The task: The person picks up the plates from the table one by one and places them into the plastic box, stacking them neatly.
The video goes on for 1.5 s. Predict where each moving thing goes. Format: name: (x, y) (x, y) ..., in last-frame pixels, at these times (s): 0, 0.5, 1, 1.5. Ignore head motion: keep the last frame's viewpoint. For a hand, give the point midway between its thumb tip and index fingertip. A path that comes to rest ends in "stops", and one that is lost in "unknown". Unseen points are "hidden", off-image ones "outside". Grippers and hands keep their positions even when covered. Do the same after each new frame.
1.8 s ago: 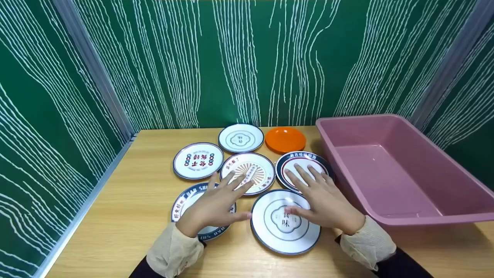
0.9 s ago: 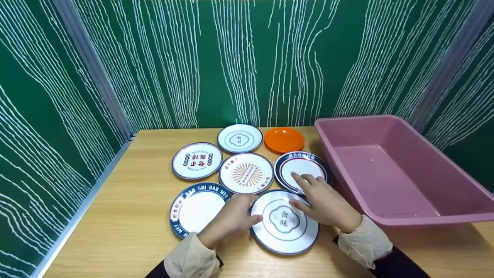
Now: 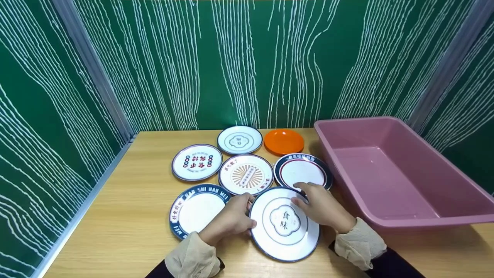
large white plate with flower outline: (285, 223) (282, 222) (290, 205) (336, 164)
left hand: (265, 213) (262, 208) (258, 191) (226, 177)
right hand: (303, 191) (307, 192) (323, 180) (382, 152)

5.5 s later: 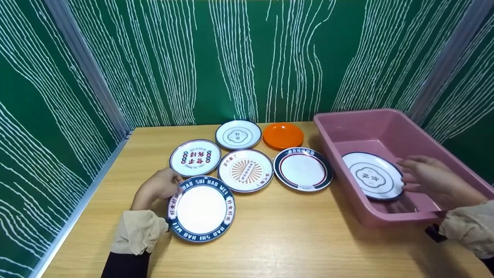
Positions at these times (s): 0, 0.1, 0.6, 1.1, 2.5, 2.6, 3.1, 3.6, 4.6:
plate with navy lettered rim: (201, 208) (202, 209) (204, 196) (222, 172) (265, 160) (265, 160) (292, 153) (330, 142) (376, 151)
left hand: (192, 186) (193, 184) (194, 171) (202, 159) (242, 167) (243, 166) (220, 159) (202, 164) (192, 168)
right hand: (412, 158) (405, 154) (364, 149) (336, 151) (306, 158) (308, 157) (334, 151) (372, 143) (421, 155)

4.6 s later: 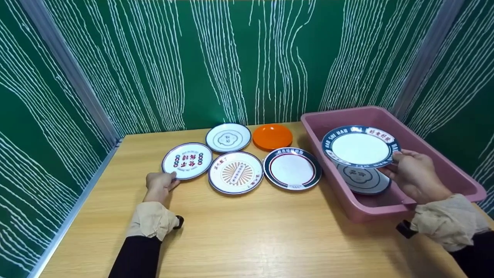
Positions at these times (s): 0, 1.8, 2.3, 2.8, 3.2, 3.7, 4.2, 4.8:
plate with navy lettered rim: (360, 147) hidden (358, 171) (359, 178) stops
white plate with red characters: (188, 161) (185, 162) (184, 163) (184, 162) (183, 162) (177, 161) (186, 151) (208, 142)
left hand: (183, 173) (180, 175) (181, 175) (181, 173) (179, 163) (175, 158) (181, 149) (201, 143)

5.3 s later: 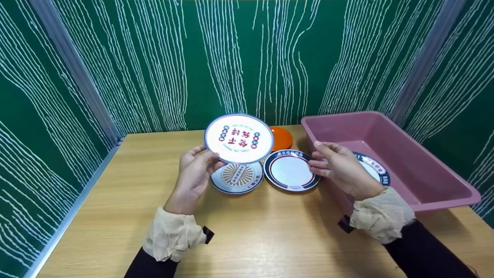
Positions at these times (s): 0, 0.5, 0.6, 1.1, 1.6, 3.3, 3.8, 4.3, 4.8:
white plate with red characters: (239, 138) (257, 142) (258, 140) (266, 141) (288, 138) (373, 153) (371, 163) (369, 166) (368, 171)
left hand: (224, 147) (242, 151) (246, 151) (252, 152) (248, 152) (221, 173) stops
right hand: (325, 142) (304, 141) (302, 139) (306, 143) (325, 141) (405, 157) (399, 164) (393, 166) (388, 164)

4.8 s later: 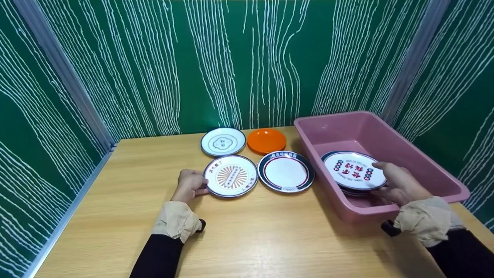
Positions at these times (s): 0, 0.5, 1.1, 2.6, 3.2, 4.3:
white plate with orange sunburst: (231, 176) (231, 175) (231, 172) (258, 153) (282, 150) (323, 143)
left hand: (216, 177) (217, 174) (217, 167) (235, 148) (256, 152) (274, 163)
right hand: (379, 163) (379, 164) (387, 159) (360, 144) (331, 149) (361, 144)

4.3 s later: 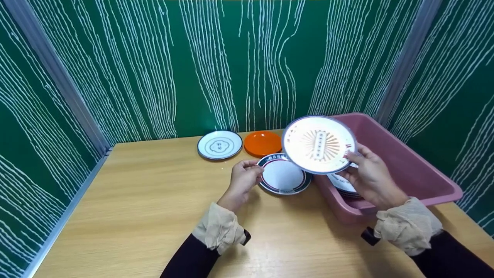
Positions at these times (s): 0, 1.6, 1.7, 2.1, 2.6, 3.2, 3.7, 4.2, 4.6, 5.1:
white plate with orange sunburst: (320, 145) hidden (360, 165) (360, 170) (355, 170) (352, 173) stops
plate with dark rim and red ring: (283, 175) (283, 175) (283, 175) (286, 174) (286, 175) (286, 173) (281, 170) (276, 156) (279, 143) (299, 142)
left hand: (271, 165) (272, 181) (272, 182) (272, 180) (272, 180) (271, 172) (269, 159) (260, 146) (258, 138) (276, 139)

